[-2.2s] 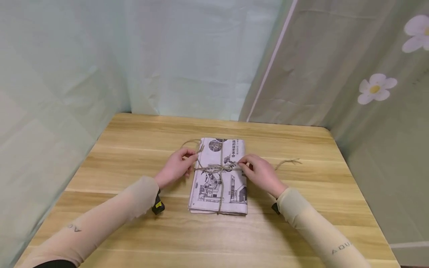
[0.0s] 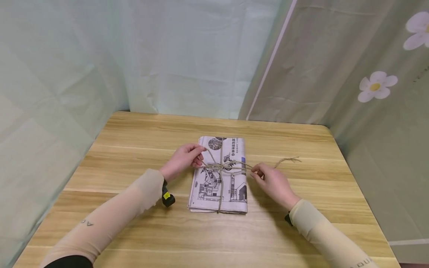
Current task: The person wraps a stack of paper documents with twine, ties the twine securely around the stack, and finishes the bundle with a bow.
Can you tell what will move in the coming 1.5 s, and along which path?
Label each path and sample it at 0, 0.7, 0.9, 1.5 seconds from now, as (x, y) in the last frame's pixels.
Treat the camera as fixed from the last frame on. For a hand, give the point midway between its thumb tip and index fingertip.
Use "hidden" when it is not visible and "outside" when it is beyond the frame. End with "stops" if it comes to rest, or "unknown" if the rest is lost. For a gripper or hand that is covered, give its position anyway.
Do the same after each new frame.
right hand: (245, 174) (255, 175) (261, 173) (256, 144)

